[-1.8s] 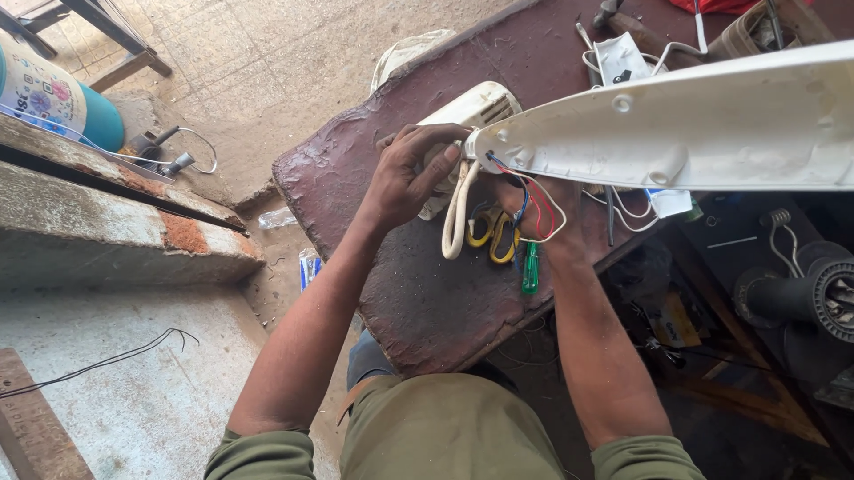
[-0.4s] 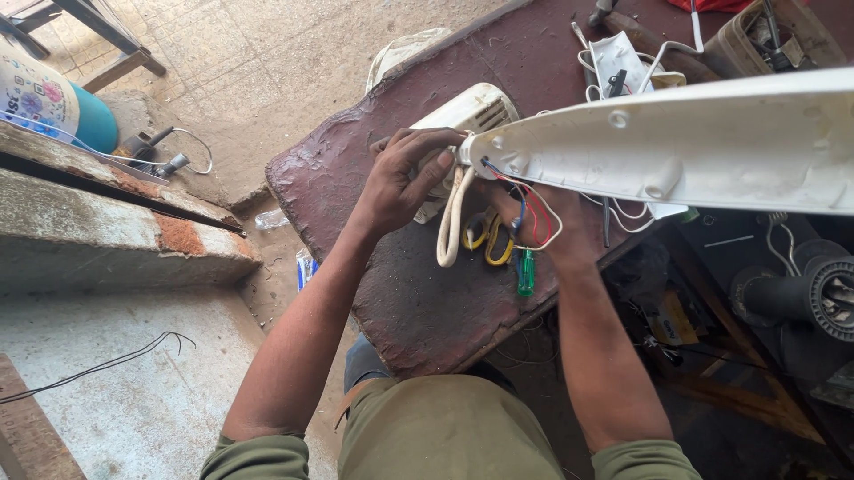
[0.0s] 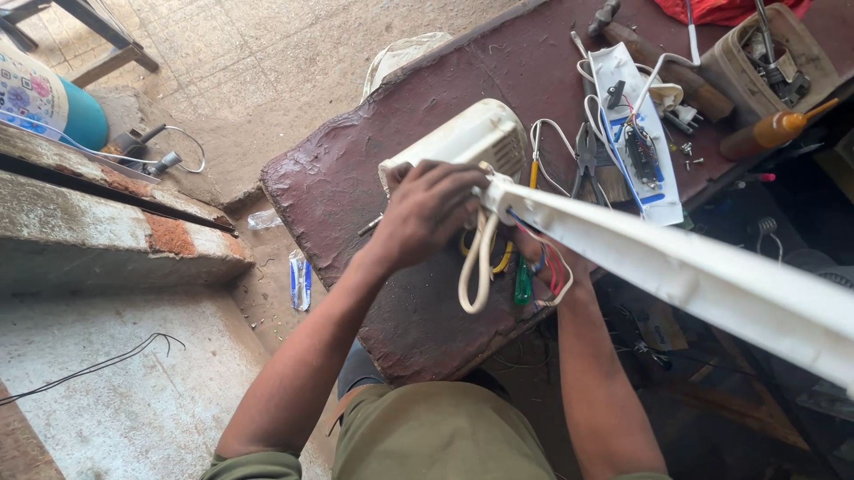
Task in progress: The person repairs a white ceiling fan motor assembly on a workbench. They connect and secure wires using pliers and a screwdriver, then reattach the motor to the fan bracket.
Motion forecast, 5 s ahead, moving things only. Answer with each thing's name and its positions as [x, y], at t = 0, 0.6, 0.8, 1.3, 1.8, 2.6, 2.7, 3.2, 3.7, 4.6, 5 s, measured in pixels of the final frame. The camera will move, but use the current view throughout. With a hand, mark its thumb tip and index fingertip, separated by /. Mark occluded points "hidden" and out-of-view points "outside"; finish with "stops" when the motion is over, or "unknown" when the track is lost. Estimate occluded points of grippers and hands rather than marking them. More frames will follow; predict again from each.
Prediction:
white fan motor assembly with long bracket arm and wires: [554, 217] [548, 250] [548, 252] [555, 210] [554, 142] [536, 197] [535, 202] [533, 193] [544, 192] [540, 176] [526, 180]
left hand: [477, 206]/[483, 179] [486, 243]/[504, 203] [488, 245]/[507, 205] [474, 195]/[481, 168] [450, 185]/[451, 138] [477, 197]/[473, 137] [477, 197]/[473, 135] [475, 192]/[469, 137] [471, 184]/[467, 133] [465, 249]/[457, 145] [470, 224]/[457, 155]
right hand: [511, 219]/[509, 197] [517, 246]/[516, 227] [519, 248]/[517, 228] [537, 195]/[525, 181] [484, 183]/[490, 165] [470, 193]/[496, 147] [472, 194]/[498, 146] [460, 223]/[502, 177] [477, 259]/[475, 234] [514, 224]/[517, 207] [506, 233]/[507, 214]

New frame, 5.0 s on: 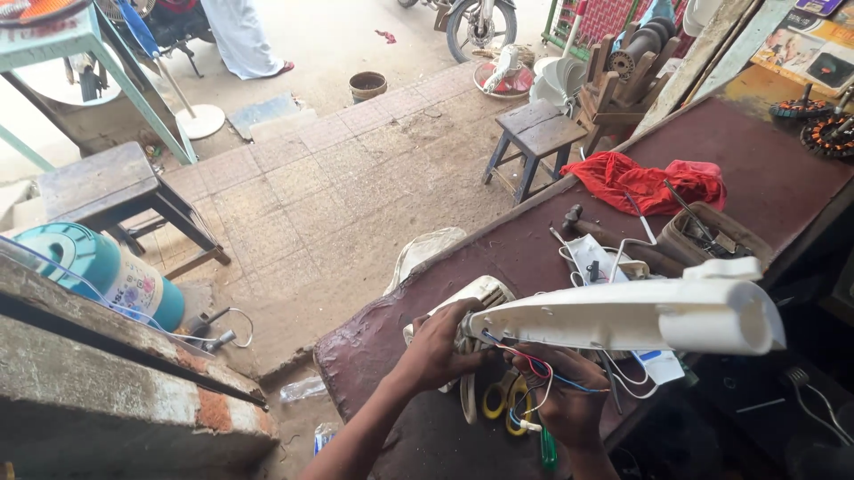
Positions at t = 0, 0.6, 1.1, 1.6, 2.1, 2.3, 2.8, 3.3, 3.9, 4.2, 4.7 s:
white fan motor assembly with long bracket arm and wires: [534, 320] [545, 314] [543, 316] [552, 316] [545, 324] [551, 328] [563, 358] [575, 371] [414, 265] [400, 250] [520, 288]
left hand: [492, 358]/[477, 302] [496, 359]/[485, 310] [487, 352]/[486, 313] [495, 353]/[506, 312] [493, 363]/[501, 318] [493, 361]/[504, 319] [494, 365]/[499, 315] [520, 391]/[523, 343] [403, 251]/[412, 245] [373, 242]/[407, 250] [422, 287]/[433, 277]
right hand: [523, 365]/[521, 347] [549, 353]/[547, 337] [549, 358]/[548, 339] [556, 359]/[555, 340] [553, 364]/[551, 348] [570, 369]/[561, 353] [606, 406]/[592, 391] [611, 413]/[601, 397] [420, 224]/[416, 222] [412, 224]/[412, 223] [532, 321]/[538, 314]

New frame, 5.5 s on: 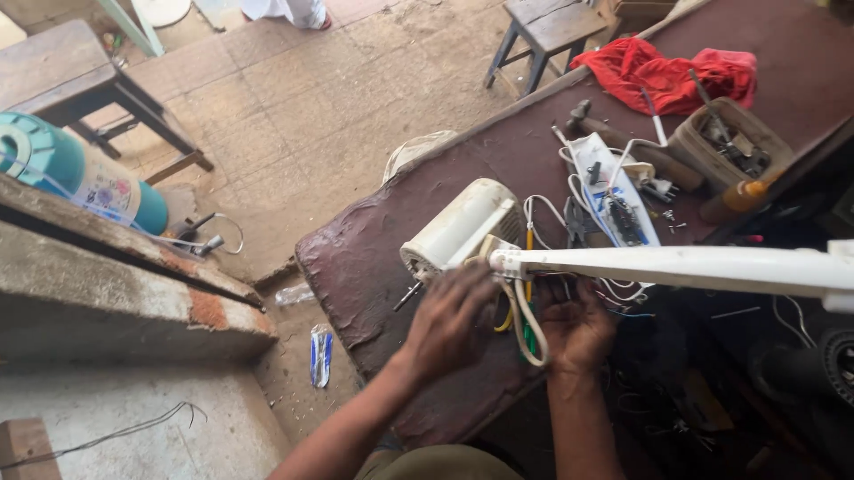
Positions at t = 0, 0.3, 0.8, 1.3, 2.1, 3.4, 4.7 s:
white fan motor assembly with long bracket arm and wires: [560, 261] [566, 243] [548, 204] [542, 196] [535, 186] [538, 201] [589, 274]
left hand: [485, 318]/[494, 286] [503, 299]/[497, 238] [526, 326]/[502, 275] [481, 253]/[461, 227] [480, 245]/[460, 224] [489, 247]/[471, 228] [521, 303]/[511, 279]
right hand: [587, 282]/[577, 264] [575, 273]/[563, 256] [521, 255]/[527, 238] [522, 235]/[538, 221] [504, 222]/[504, 221] [513, 264]/[507, 238] [591, 285]/[577, 261]

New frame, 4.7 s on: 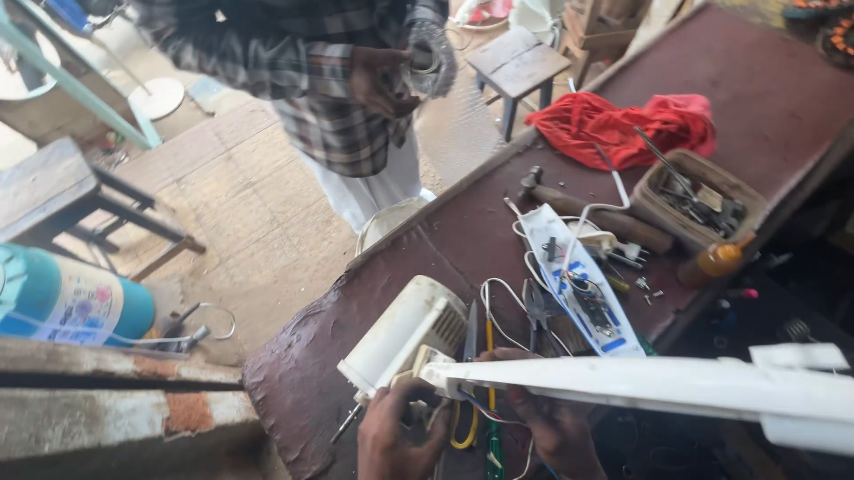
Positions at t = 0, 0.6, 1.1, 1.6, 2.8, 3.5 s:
white fan motor assembly with long bracket arm and wires: [514, 376] [515, 382] [515, 369] [520, 372] [433, 292] [514, 366]
left hand: [443, 416]/[427, 389] [453, 418]/[439, 394] [446, 405]/[433, 382] [450, 410]/[437, 384] [389, 365]/[377, 314] [451, 401]/[440, 354]
right hand: [512, 395]/[500, 360] [511, 390]/[502, 368] [513, 383]/[516, 363] [515, 393]/[520, 372] [485, 374]/[447, 327] [511, 402]/[491, 369]

